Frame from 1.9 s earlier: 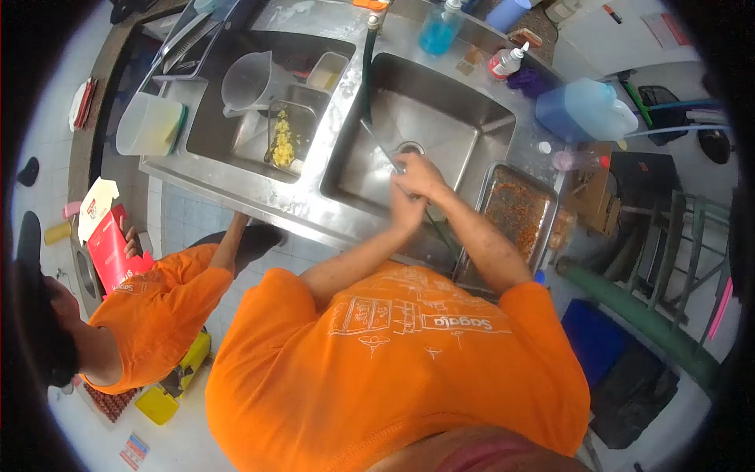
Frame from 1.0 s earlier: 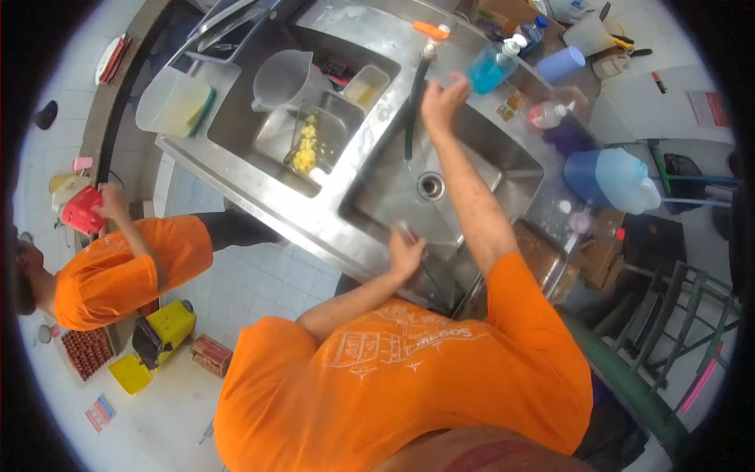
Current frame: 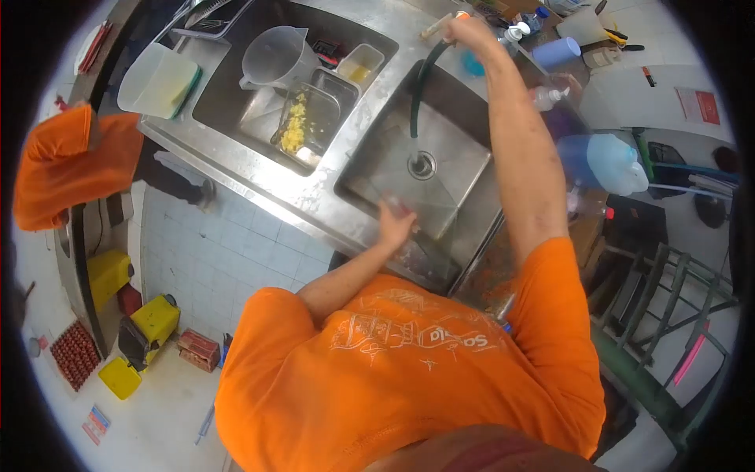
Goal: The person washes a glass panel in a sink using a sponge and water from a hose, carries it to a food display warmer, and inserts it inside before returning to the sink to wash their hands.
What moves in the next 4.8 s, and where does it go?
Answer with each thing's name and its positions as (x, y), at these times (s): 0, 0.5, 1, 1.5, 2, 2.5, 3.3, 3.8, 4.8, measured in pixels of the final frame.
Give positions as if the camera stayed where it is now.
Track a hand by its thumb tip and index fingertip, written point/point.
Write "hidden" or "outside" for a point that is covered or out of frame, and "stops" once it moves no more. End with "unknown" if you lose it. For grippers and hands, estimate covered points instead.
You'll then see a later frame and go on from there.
yellow-green sponge cloth: hidden hidden hidden hidden hidden hidden (187, 87) (150, 55) (384, 160)
green hose: (419, 88) (419, 88) (408, 100) (417, 93) (410, 85) stops
orange tap handle: (461, 17) hidden hidden hidden (444, 17) stops
left hand: (414, 216)/(392, 191) (408, 206)/(390, 189) (396, 197)/(374, 185) (420, 211)/(414, 185) (412, 199)/(413, 185) (171, 89)/(160, 84) (138, 111)/(123, 102) (136, 112)/(111, 107) (411, 215)/(395, 191)
right hand: (439, 28)/(437, 33) (395, 119)/(403, 103) (393, 135)/(397, 121) (411, 141)/(405, 139) (417, 139)/(411, 142) (432, 121)/(437, 118) (176, 93)/(179, 92) (152, 57)/(150, 50) (388, 178)/(390, 162)

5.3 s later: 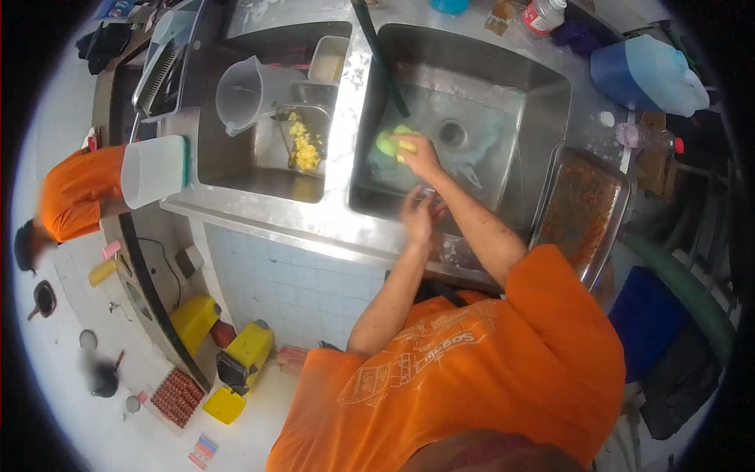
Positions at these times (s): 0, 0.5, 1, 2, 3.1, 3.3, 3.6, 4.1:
clear glass panel with metal handle: (439, 159) (454, 134) (447, 136) (458, 131) (456, 145) (457, 155) (455, 181) (469, 155)
yellow-green sponge cloth: (395, 142) (412, 137) (416, 113) (465, 150) (479, 180) (476, 197) (489, 221) (493, 200)
left hand: (430, 195)/(420, 185) (437, 172)/(415, 178) (422, 170)/(419, 183) (417, 158)/(424, 156) (420, 160)/(425, 159) (422, 167)/(425, 167) (439, 182)/(440, 183) (469, 140)/(447, 132)
right hand: (399, 151)/(390, 137) (412, 143)/(407, 133) (412, 111)/(413, 101) (453, 158)/(457, 155) (485, 193)/(480, 179) (483, 213)/(479, 194) (492, 234)/(489, 218) (491, 205)/(494, 190)

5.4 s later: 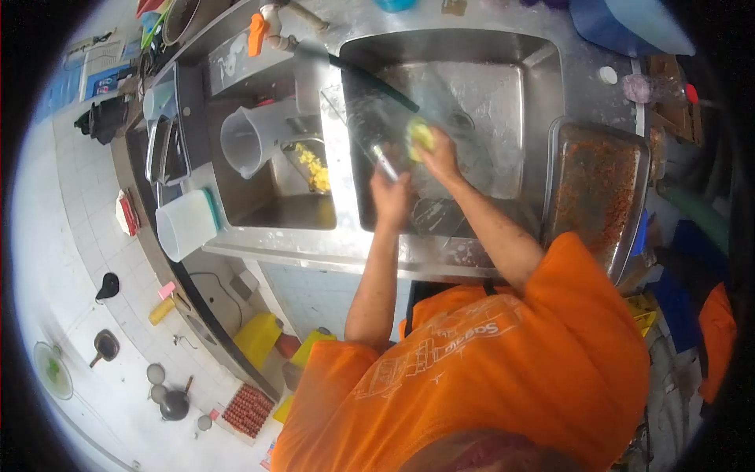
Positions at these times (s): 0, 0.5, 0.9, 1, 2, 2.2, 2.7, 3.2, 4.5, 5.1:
clear glass panel with metal handle: (415, 159) (412, 155) (424, 153) (425, 154) (414, 143) (410, 139) (421, 146) (428, 155) (410, 139) (425, 149)
yellow-green sponge cloth: (419, 138) (395, 130) (421, 183) (433, 204) (433, 111) (440, 113) (477, 166) (423, 197) (451, 131) (457, 190)
left hand: (407, 170)/(396, 150) (407, 176)/(393, 154) (406, 175)/(389, 148) (406, 175)/(388, 147) (404, 174)/(386, 149) (399, 179)/(382, 153) (404, 171)/(382, 148) (405, 173)/(388, 148) (400, 164)/(388, 152) (422, 177)/(401, 156)
right hand: (420, 141)/(421, 128) (395, 127)/(390, 118) (421, 164)/(432, 152) (430, 180)/(439, 169) (430, 103)/(433, 101) (435, 104)/(438, 101) (488, 156)/(497, 153) (422, 184)/(437, 177) (443, 129)/(450, 125) (450, 197)/(459, 177)

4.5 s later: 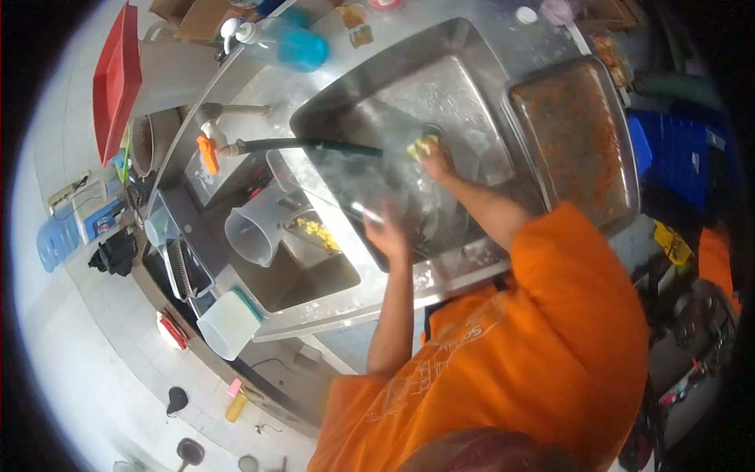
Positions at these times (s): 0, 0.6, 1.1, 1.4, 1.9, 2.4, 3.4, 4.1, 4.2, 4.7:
clear glass panel with metal handle: (383, 177) (400, 180) (407, 193) (418, 196) (405, 157) (414, 149) (405, 140) (403, 132) (401, 125) (401, 125)
yellow-green sponge cloth: (421, 147) (449, 200) (466, 198) (469, 176) (411, 96) (387, 151) (391, 103) (373, 81) (404, 86) (440, 157)
left hand: (385, 204)/(371, 197) (408, 206)/(383, 196) (401, 223)/(411, 183) (408, 214)/(408, 196) (408, 171)/(393, 164) (375, 159)/(379, 163) (391, 165)/(384, 156) (386, 170)/(378, 162) (384, 164)/(377, 157) (382, 158)/(378, 158)
right hand: (413, 150)/(418, 143) (444, 211)/(445, 189) (487, 228)/(470, 213) (500, 209)/(481, 194) (455, 107)/(433, 94) (396, 151)/(401, 135) (379, 97)/(382, 75) (366, 60)/(369, 44) (395, 62)/(398, 48) (431, 136)/(431, 128)

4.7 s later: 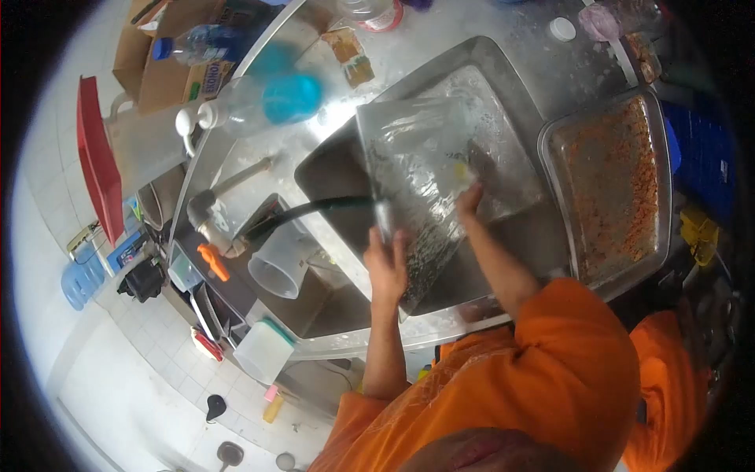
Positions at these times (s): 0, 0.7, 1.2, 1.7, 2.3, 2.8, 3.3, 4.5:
clear glass panel with metal handle: (419, 189) (434, 203) (457, 221) (426, 241) (398, 246) (424, 261) (456, 260) (452, 236)
yellow-green sponge cloth: (464, 172) (442, 200) (441, 240) (363, 253) (272, 354) stops
green hose: (307, 209) (307, 209) (307, 209) (307, 209) (307, 209) (307, 209) (325, 221) (314, 145)
left hand: (399, 233)/(395, 229) (421, 223)/(417, 210) (496, 246)/(482, 222) (426, 242)/(419, 222) (412, 273)/(401, 247) (458, 326)/(445, 278) (379, 202)/(387, 188) (399, 115)/(396, 121)
right hand: (454, 174)/(453, 162) (450, 229)/(447, 216) (439, 280)/(430, 283) (311, 386)/(308, 368) (239, 419)/(238, 398) (436, 268)/(457, 235) (467, 257)/(483, 234) (459, 237)/(478, 218)

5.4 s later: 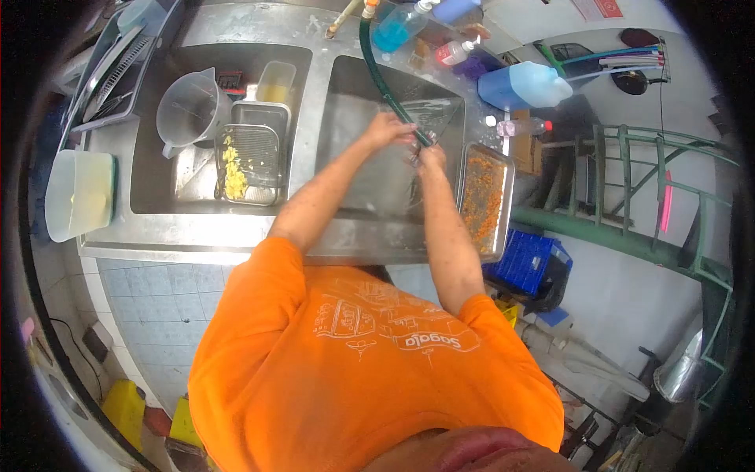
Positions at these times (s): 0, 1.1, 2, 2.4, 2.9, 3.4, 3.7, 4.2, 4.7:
clear glass panel with metal handle: (401, 153) (408, 165) (414, 154) (416, 149) (415, 131) (437, 120) (445, 116) (446, 126) (448, 131)
green hose: (383, 88) (382, 92) (382, 75) (402, 70) (429, 56) (428, 62) (434, 69) (408, 76) (386, 67)
left hand: (414, 125)/(411, 125) (413, 132)/(411, 132) (408, 101)/(404, 102) (424, 93)/(419, 101) (445, 75)/(443, 82) (442, 87)/(439, 100) (442, 93)/(439, 101) (423, 97)/(420, 101) (407, 83)/(400, 87)
right hand: (418, 139)/(420, 133) (420, 147)/(424, 144) (431, 159)/(431, 146) (429, 159)/(432, 148) (412, 137)/(421, 128) (435, 114)/(438, 108) (445, 110)/(447, 105) (449, 130)/(450, 140) (452, 140)/(455, 153)

